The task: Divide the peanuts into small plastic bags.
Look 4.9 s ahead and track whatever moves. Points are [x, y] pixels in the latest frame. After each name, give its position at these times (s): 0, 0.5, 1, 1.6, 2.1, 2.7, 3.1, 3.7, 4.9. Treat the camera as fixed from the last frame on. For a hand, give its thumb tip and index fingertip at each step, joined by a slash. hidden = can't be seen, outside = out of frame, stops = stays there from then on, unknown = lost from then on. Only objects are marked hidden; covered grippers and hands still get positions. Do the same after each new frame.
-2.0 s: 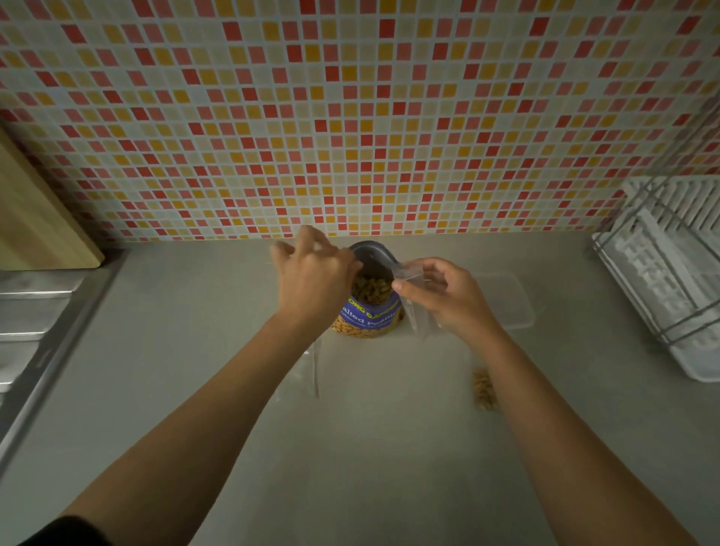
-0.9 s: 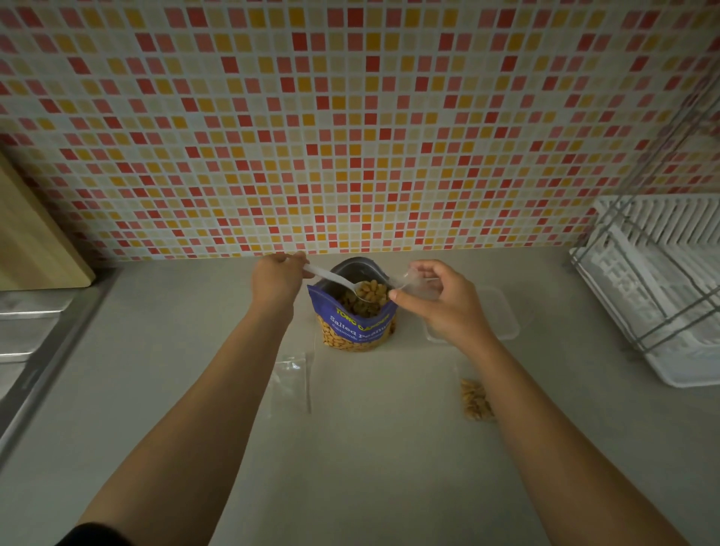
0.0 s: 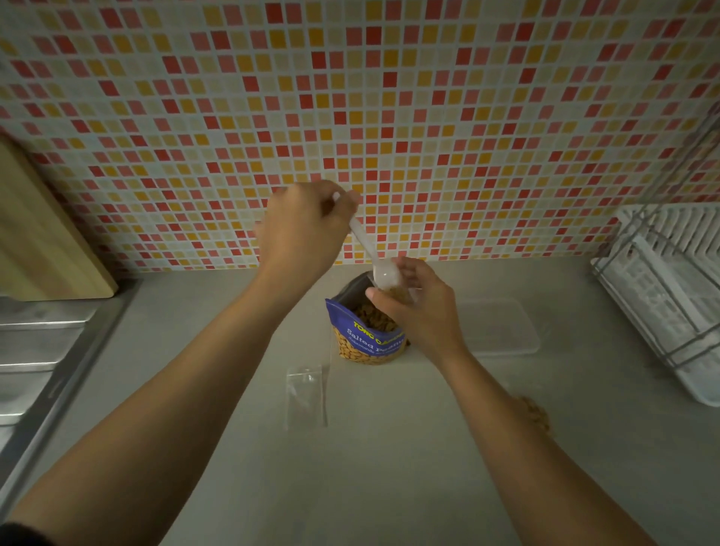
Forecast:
white plastic spoon: [363, 239] [370, 306] [368, 300] [336, 290] [335, 260] [342, 224] [348, 307] stops
small clear zip bag: [395, 288] [425, 313] [428, 317] [428, 306] [400, 302] [421, 309] [456, 325] [451, 349] [457, 416]
left hand: [346, 182]/[347, 204] [362, 281]/[361, 291] [343, 269]/[352, 287] [292, 263]/[296, 270] [292, 223]/[305, 233] [311, 176]/[323, 192] [351, 282]/[337, 270] [452, 358]/[460, 358] [383, 404]/[379, 394]
right hand: [371, 290]/[388, 264] [401, 307]/[415, 287] [408, 316]/[421, 292] [402, 309]/[423, 275] [377, 314]/[396, 283] [398, 304]/[421, 282] [442, 289]/[467, 304] [469, 328]/[471, 322] [449, 398]/[447, 397]

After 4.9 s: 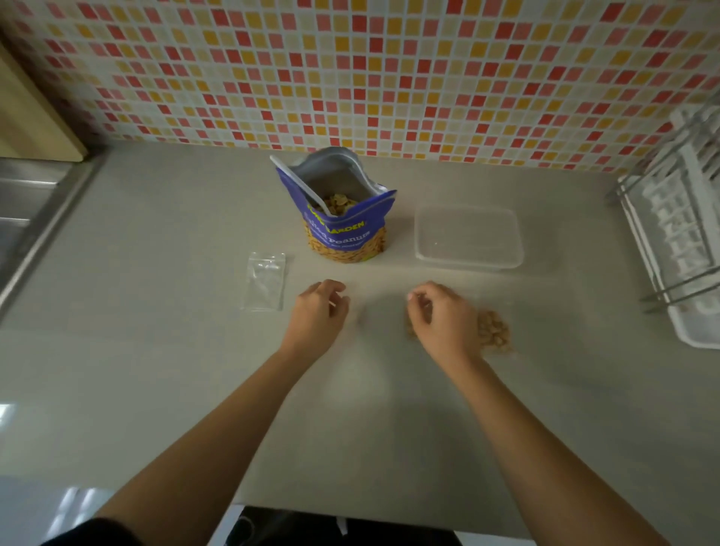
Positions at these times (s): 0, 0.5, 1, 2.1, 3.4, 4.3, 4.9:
white plastic spoon: [302, 186] [302, 186] [302, 186] [302, 186] [302, 186] [302, 186] [342, 192]
small clear zip bag: [414, 319] [399, 310] stops
small clear zip bag: [266, 280] [266, 280] [264, 274] [272, 288] [328, 262] [322, 253] [365, 205]
left hand: [339, 297]/[338, 287] [254, 272]/[259, 251] [259, 269]/[265, 243] [258, 279]/[259, 281] [285, 251]/[290, 262] [279, 202]/[290, 220] [329, 153]/[331, 163]
right hand: [407, 299]/[406, 299] [307, 342]/[342, 311] [307, 339]/[342, 308] [288, 300]/[304, 289] [383, 266]/[401, 238] [312, 273]/[331, 237] [344, 217]/[368, 186]

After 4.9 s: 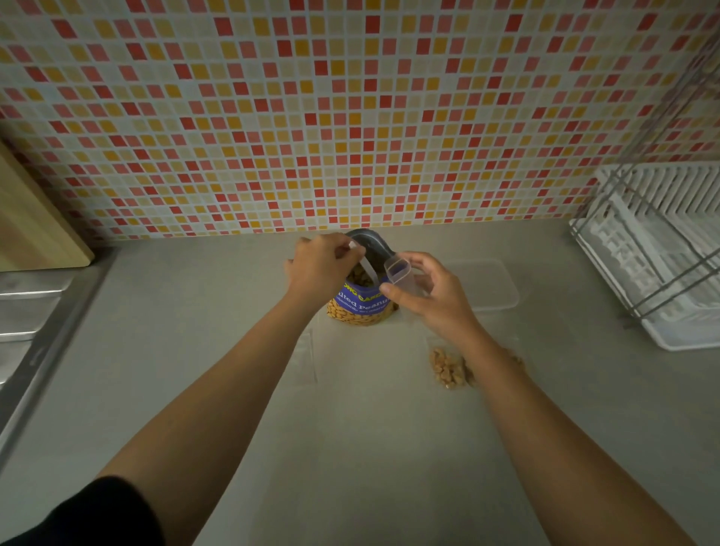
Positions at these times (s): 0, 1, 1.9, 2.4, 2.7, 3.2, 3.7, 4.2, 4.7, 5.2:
white plastic spoon: [367, 266] [344, 255] [357, 206] [355, 230] [353, 241] [352, 256] [337, 247] [323, 232] [334, 222] [326, 199]
small clear zip bag: [403, 277] [416, 266] [380, 246] [404, 271] [404, 279] [410, 278] [423, 268] [392, 262] [378, 259] [400, 265]
left hand: [356, 236]/[355, 243] [312, 231]/[319, 234] [343, 162]/[348, 176] [349, 246]/[348, 245] [347, 242]/[345, 245] [327, 229]/[338, 241] [296, 227]/[305, 230] [282, 210]/[293, 213] [295, 180]/[309, 188] [290, 159]/[304, 168]
right hand: [382, 288]/[394, 259] [390, 275]/[408, 243] [354, 251]/[376, 225] [380, 276]/[398, 252] [380, 282]/[394, 257] [384, 276]/[398, 257] [397, 266]/[419, 241] [370, 274]/[392, 242] [350, 268]/[374, 240] [380, 241]/[410, 245]

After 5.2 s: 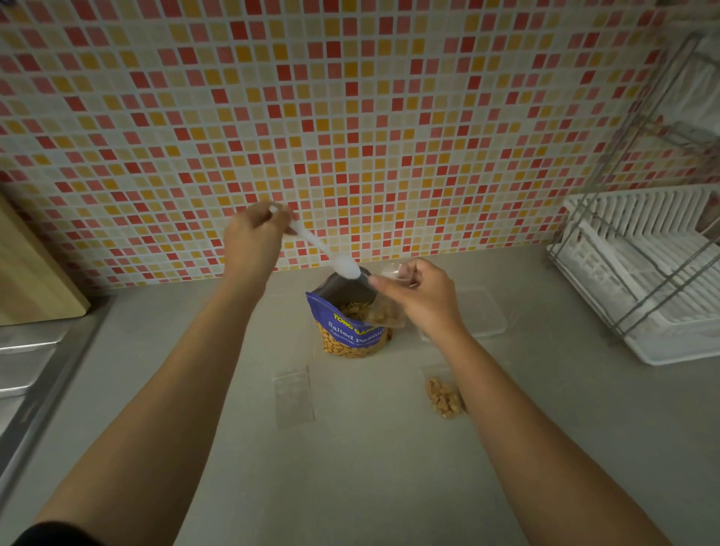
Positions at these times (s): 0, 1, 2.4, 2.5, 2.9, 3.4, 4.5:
white plastic spoon: [317, 242] [319, 293] stops
small clear zip bag: [389, 299] [423, 338] [412, 401] stops
small clear zip bag: [292, 397] [292, 397] [292, 397] [292, 397] [293, 395] [313, 397] [364, 378]
left hand: [283, 209]/[296, 216] [429, 353]/[431, 349] [341, 397]/[342, 393] [313, 391]/[316, 383] [278, 387]/[277, 366] [287, 393]/[287, 381] [330, 379]/[337, 376]
right hand: [369, 279]/[397, 280] [435, 309]/[434, 306] [411, 389]/[405, 380] [377, 415]/[374, 398] [331, 454]/[343, 419] [326, 413]/[345, 394] [392, 373]/[403, 344]

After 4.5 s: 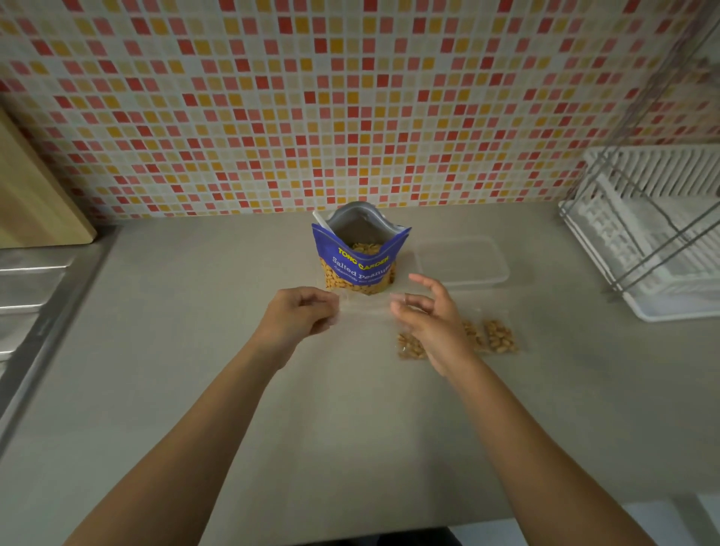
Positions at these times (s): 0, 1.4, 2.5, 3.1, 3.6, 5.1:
white plastic spoon: [324, 223] [347, 236] [352, 235] [345, 226] [321, 212] hidden
small clear zip bag: [366, 305] [405, 235] [410, 228] [421, 213] [400, 214] [394, 227]
left hand: [332, 307]/[339, 303] [341, 207]/[336, 211] [333, 210]/[342, 220] [309, 200]/[319, 210] [277, 187]/[279, 187] [342, 209]/[336, 212]
right hand: [392, 306]/[406, 280] [384, 237]/[396, 224] [388, 238]/[397, 218] [394, 234]/[410, 204] [376, 238]/[394, 203] [369, 241]/[387, 218]

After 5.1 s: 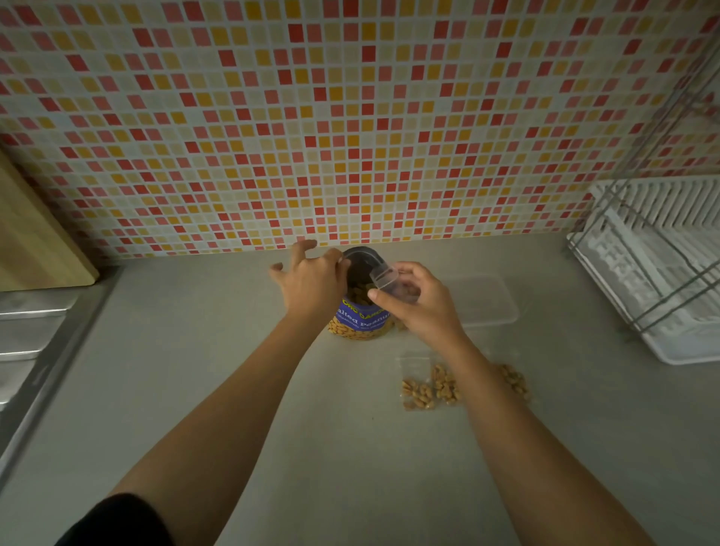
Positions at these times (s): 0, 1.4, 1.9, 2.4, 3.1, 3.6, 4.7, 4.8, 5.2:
white plastic spoon: hidden [348, 265] [330, 263] [331, 238] [336, 209] [351, 289] hidden hidden hidden
small clear zip bag: [394, 287] [404, 285] [401, 280] [384, 276] [402, 292] [399, 296] [381, 286] [383, 286] [382, 295]
left hand: [342, 256]/[337, 257] [316, 240]/[322, 248] [291, 241]/[297, 246] [294, 205]/[301, 211] [322, 174]/[329, 186] [345, 270]/[338, 268] [363, 271]/[371, 272] [368, 278]/[374, 272] [370, 284]/[375, 291]
right hand: [370, 292]/[388, 266] [381, 288]/[400, 262] [376, 289]/[398, 256] [360, 286]/[381, 254] [380, 275]/[408, 266] [382, 277]/[403, 276] [380, 256]/[386, 253] [385, 255]/[390, 255] [390, 271]/[392, 267]

